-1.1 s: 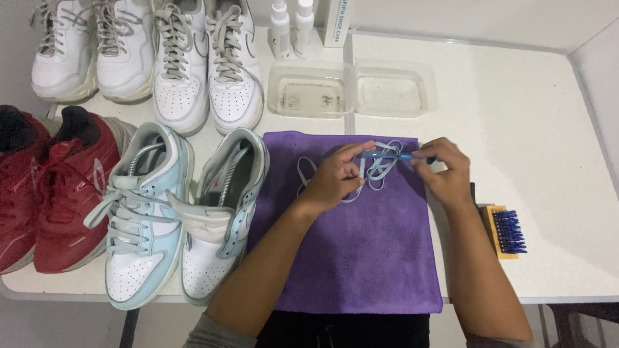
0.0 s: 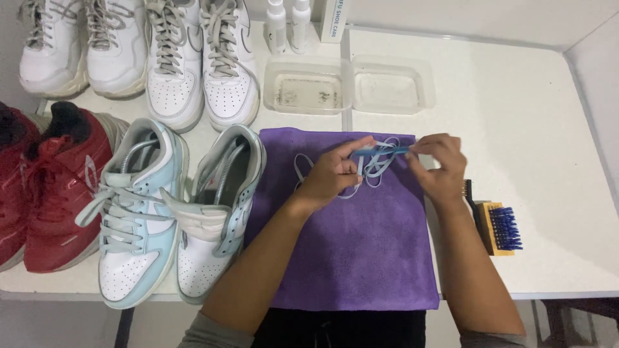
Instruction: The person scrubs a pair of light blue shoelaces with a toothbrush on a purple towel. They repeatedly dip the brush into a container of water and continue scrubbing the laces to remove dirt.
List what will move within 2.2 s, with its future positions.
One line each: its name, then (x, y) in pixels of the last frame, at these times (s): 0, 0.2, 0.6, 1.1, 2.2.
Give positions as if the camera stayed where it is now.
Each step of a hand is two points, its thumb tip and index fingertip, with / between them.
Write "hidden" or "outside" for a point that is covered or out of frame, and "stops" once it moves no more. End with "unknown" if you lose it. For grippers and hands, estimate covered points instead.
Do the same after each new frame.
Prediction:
blue toothbrush: (385, 151) (396, 144) (381, 159) (420, 134) (426, 129)
light blue shoelace: (366, 166) (368, 166) (366, 165) (373, 177) (376, 160)
left hand: (359, 182)/(367, 142) (357, 182)/(365, 140) (362, 180)/(367, 135) (369, 196)/(387, 158) (361, 179)/(372, 156)
right hand: (409, 149)/(414, 149) (416, 145)/(421, 145) (398, 163)/(402, 157) (389, 169)/(390, 150) (409, 151)/(426, 121)

